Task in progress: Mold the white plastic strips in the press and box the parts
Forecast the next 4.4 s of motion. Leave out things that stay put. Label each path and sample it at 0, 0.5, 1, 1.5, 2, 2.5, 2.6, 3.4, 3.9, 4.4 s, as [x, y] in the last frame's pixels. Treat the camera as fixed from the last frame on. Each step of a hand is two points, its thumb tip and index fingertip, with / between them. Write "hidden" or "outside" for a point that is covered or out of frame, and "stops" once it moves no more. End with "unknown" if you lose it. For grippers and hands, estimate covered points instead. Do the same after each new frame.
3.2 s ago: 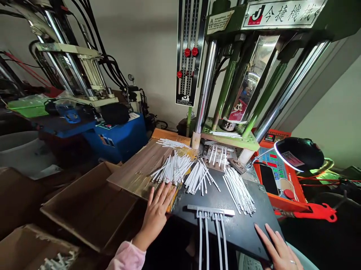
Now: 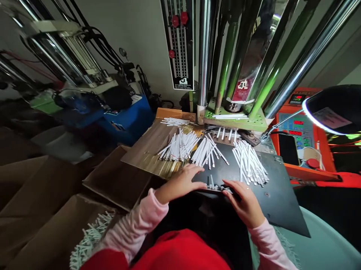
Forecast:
slotted metal mold bar: [213, 191] [207, 191] [204, 189] stops
white plastic strip: hidden hidden hidden [198, 164] [213, 164] [213, 167] stops
white plastic strip: hidden hidden hidden [224, 159] [255, 167] [227, 169] [227, 168] [228, 170] [225, 169] [225, 169]
left hand: [209, 184]/[208, 172] [200, 183]/[198, 180] [201, 162]/[202, 163] [196, 176]/[192, 177] [210, 184]/[209, 182] [209, 185]/[210, 185] [209, 185]/[210, 185] [206, 174]/[211, 173] [209, 165]/[210, 164] [201, 179]/[199, 175]

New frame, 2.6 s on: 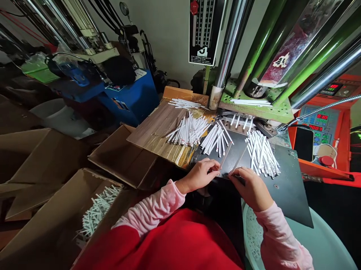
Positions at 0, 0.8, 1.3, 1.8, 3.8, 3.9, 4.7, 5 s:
slotted metal mold bar: [224, 175] [224, 175] [224, 175] [224, 175] [227, 162] [227, 162] [232, 139] [244, 117]
slotted metal mold bar: hidden hidden [242, 107] [242, 107] hidden [248, 102] [222, 166] [222, 166]
comb-shaped plastic runner: hidden hidden hidden [243, 109] hidden [246, 104] [221, 170] [221, 170]
set of four molded white strips: [241, 121] [241, 121] [241, 121] [241, 121] hidden [238, 115] [217, 193] [217, 193]
white plastic strip: [225, 155] [223, 157] [223, 157] [223, 157] [216, 153] [219, 159] [218, 129] [239, 141]
white plastic strip: [240, 157] [240, 160] [236, 158] [236, 158] [232, 156] [236, 163] [239, 132] [251, 142]
white plastic strip: hidden hidden hidden [203, 150] [205, 151] [207, 155] [201, 125] [228, 137]
white plastic strip: hidden hidden hidden [278, 142] [239, 160] [243, 170] [245, 145] [258, 143]
left hand: [218, 172]/[220, 173] [215, 161]/[221, 161] [219, 153]/[220, 152] [212, 166]/[209, 161] [206, 167]/[208, 165] [207, 165]/[209, 164] [211, 145]/[212, 142] [228, 125]/[233, 118]
right hand: [230, 175]/[229, 179] [234, 173]/[232, 175] [232, 141]/[232, 143] [263, 166]/[263, 167] unknown

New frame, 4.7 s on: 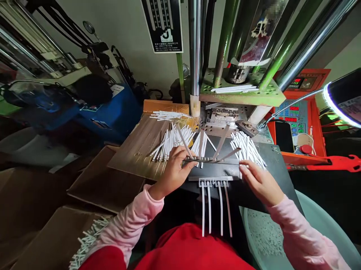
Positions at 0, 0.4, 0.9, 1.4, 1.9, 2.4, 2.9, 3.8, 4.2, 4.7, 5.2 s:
slotted metal mold bar: [210, 160] [222, 129] [222, 118] [222, 111] [223, 113] [224, 118] [224, 118] [224, 118] [224, 118] [224, 118] hidden
comb-shaped plastic runner: [214, 183] [214, 183] [214, 183] [214, 183] [214, 183] [214, 183] [214, 183] [214, 183] [212, 181] [215, 178] [206, 179]
set of four molded white strips: [216, 210] [216, 210] [216, 210] [216, 210] [216, 210] [216, 210] [216, 210] [216, 210] [219, 211] [213, 163] [221, 136]
white plastic strip: [201, 143] [224, 148] [221, 133] [218, 123] [219, 126] stops
white plastic strip: [221, 143] [236, 147] [231, 133] [227, 123] [227, 126] stops
white plastic strip: [183, 140] [213, 146] [213, 133] [213, 123] [213, 126] stops
white plastic strip: [229, 154] [242, 147] [235, 134] [230, 125] [232, 127] stops
left hand: [195, 161]/[196, 158] [211, 134]/[215, 127] unknown
right hand: [238, 169]/[235, 169] [239, 132]/[238, 131] unknown

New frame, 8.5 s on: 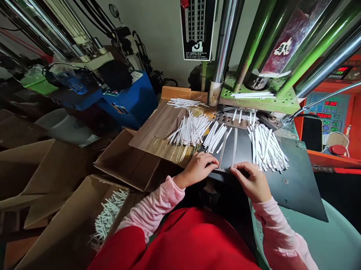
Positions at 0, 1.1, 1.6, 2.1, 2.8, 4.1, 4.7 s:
slotted metal mold bar: [248, 102] [248, 102] [248, 102] [248, 102] [248, 102] hidden [259, 102]
slotted metal mold bar: [225, 170] [225, 170] [225, 170] [225, 170] [225, 170] [232, 154] [215, 133]
comb-shaped plastic runner: hidden hidden [247, 102] [247, 102] [247, 102] hidden [258, 102]
white plastic strip: [250, 118] [250, 118] [250, 118] [250, 118] [250, 118] hidden [255, 124]
white plastic strip: [254, 119] [254, 119] [254, 119] [254, 119] [254, 119] hidden [261, 125]
white plastic strip: [223, 149] [222, 148] [222, 148] [222, 148] [222, 148] [224, 150] [202, 122]
white plastic strip: [235, 147] [239, 150] [239, 150] [239, 150] [239, 150] [241, 155] [221, 121]
white plastic strip: hidden hidden [215, 128] [220, 146] [214, 146] [216, 154] [191, 123]
white plastic strip: hidden hidden [233, 147] [250, 164] [266, 163] [248, 162] [231, 125]
left hand: [216, 165]/[217, 166] [208, 147]/[209, 148] [207, 145]/[208, 150] [213, 165]/[213, 166] [211, 156]/[214, 154] [207, 162]/[210, 161] [190, 143]/[190, 142]
right hand: [232, 168]/[232, 171] [226, 152]/[227, 151] [239, 152]/[239, 155] [262, 172]/[261, 173] [250, 172]/[247, 171] unknown

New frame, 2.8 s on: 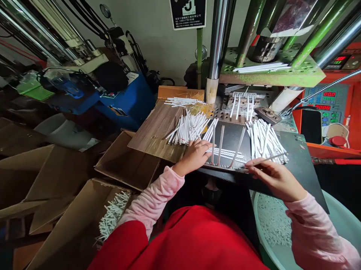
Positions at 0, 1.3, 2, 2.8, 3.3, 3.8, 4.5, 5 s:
slotted metal mold bar: [244, 95] hidden [256, 99] [226, 162] stops
slotted metal mold bar: [227, 167] [226, 161] [208, 138] [239, 123] [241, 106] [242, 96] [248, 96] [248, 96]
comb-shaped plastic runner: [244, 97] hidden [255, 98] [226, 167] stops
white plastic strip: [238, 108] hidden [241, 116] [221, 187] stops
white plastic strip: [248, 110] hidden [253, 119] [234, 186] stops
white plastic strip: [233, 107] hidden [235, 113] [214, 187] stops
white plastic strip: [252, 110] hidden [260, 120] [240, 187] stops
white plastic strip: [221, 145] [222, 149] [199, 121] hidden hidden [236, 109] stops
white plastic strip: [238, 147] [240, 152] [218, 119] hidden hidden [245, 109] stops
white plastic strip: [213, 144] [216, 152] [189, 121] hidden hidden [230, 109] [233, 108] [233, 108]
white plastic strip: [265, 159] [247, 158] [229, 122] hidden hidden [249, 111] [252, 110] [252, 110]
left hand: [210, 154]/[213, 152] [206, 161]/[209, 160] [188, 143]/[188, 141] [219, 127]/[220, 123] unknown

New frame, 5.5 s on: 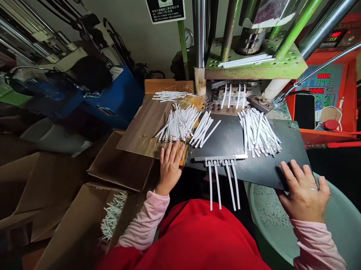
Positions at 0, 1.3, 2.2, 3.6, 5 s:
slotted metal mold bar: [221, 157] [214, 160] [220, 160] [220, 160] [211, 162]
comb-shaped plastic runner: [220, 162] [214, 157] [219, 158] [219, 158] [214, 158]
bunch of molded white strips: [259, 133] [259, 133] [253, 133] [113, 170] hidden
white plastic strip: [218, 187] [209, 148] hidden hidden hidden
white plastic strip: [231, 188] [225, 145] hidden hidden hidden
white plastic strip: [211, 188] [201, 149] hidden hidden hidden
white plastic strip: [237, 187] [231, 148] hidden hidden hidden
left hand: [177, 163]/[184, 145] [222, 169]/[221, 156] [250, 120]/[242, 127] [111, 159]/[113, 161] [178, 171]/[175, 161]
right hand: [278, 182]/[284, 163] [219, 161]/[218, 158] [275, 144]/[268, 142] unknown

